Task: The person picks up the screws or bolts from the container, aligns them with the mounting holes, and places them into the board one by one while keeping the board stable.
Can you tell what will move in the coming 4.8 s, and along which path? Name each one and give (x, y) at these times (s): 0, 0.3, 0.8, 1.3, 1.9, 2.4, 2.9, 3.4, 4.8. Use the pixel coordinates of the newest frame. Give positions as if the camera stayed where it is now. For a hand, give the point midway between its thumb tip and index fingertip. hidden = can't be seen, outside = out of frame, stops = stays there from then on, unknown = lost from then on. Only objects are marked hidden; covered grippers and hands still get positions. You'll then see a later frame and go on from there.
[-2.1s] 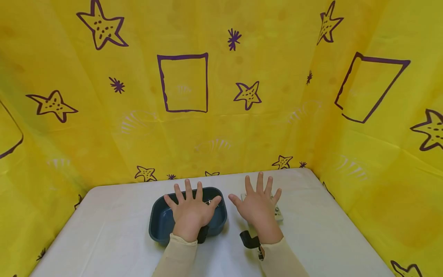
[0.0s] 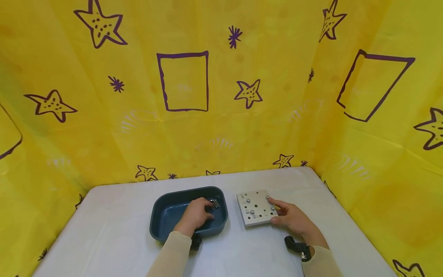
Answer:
small silver screw: (209, 208) (209, 209) (208, 205) (212, 194) (247, 195) (254, 198) (256, 201) stops
left hand: (211, 215) (208, 216) (207, 207) (212, 195) (245, 192) (252, 198) (254, 202) (254, 203) (213, 208)

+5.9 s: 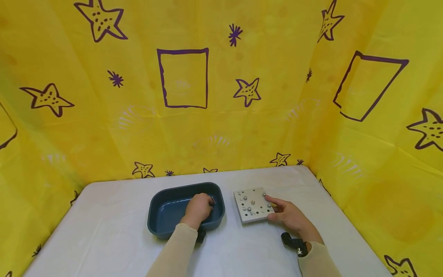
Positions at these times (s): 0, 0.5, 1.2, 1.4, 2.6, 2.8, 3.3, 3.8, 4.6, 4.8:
small silver screw: (210, 203) (215, 199) (228, 187) (234, 189) (243, 200) (243, 201) stops
left hand: (209, 208) (214, 200) (226, 187) (232, 189) (242, 201) (242, 201) (234, 186) (210, 198) (210, 204) (210, 205)

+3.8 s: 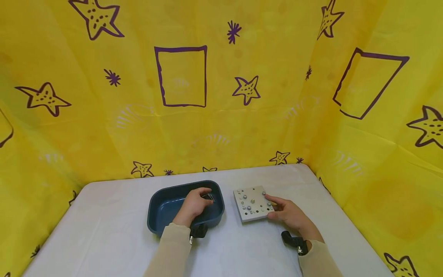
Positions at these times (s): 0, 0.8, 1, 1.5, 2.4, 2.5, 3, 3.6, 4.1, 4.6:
small silver screw: hidden hidden hidden (211, 202) (212, 198) (209, 193) (205, 185) (221, 184) (242, 197) (246, 206)
left hand: (209, 197) (210, 203) (210, 204) (211, 207) (211, 200) (209, 195) (204, 186) (222, 185) (242, 200) (246, 208)

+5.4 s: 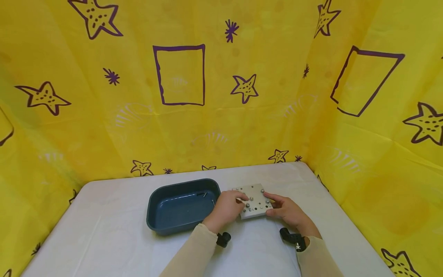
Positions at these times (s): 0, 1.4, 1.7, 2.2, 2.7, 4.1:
small silver screw: hidden hidden (212, 205) (211, 201) (210, 185) (256, 204)
left hand: (244, 204) (212, 209) (212, 210) (212, 204) (210, 187) (256, 205)

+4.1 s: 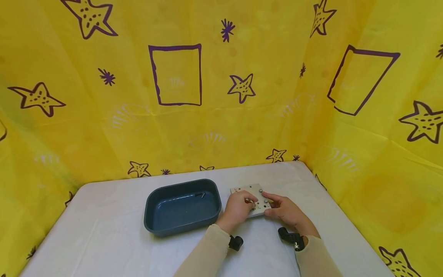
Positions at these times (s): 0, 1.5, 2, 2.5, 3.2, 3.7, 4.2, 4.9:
small silver screw: hidden hidden hidden hidden hidden hidden (210, 202) (208, 193)
left hand: (254, 205) (203, 195) (204, 199) (208, 200) (209, 203) (209, 205) (211, 206) (207, 195)

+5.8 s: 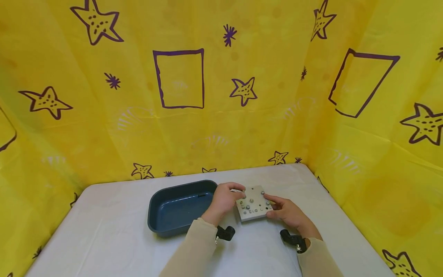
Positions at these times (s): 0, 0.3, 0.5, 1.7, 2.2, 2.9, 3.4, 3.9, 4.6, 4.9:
small silver screw: (244, 192) (255, 198) (257, 199) (261, 201) stops
small silver screw: hidden hidden hidden (202, 195) (202, 195) hidden hidden (211, 202) (212, 186) (226, 181)
left hand: (243, 194) (254, 200) (256, 202) (259, 203) (249, 187) (202, 196) (208, 199) (211, 205) (211, 188) (224, 182)

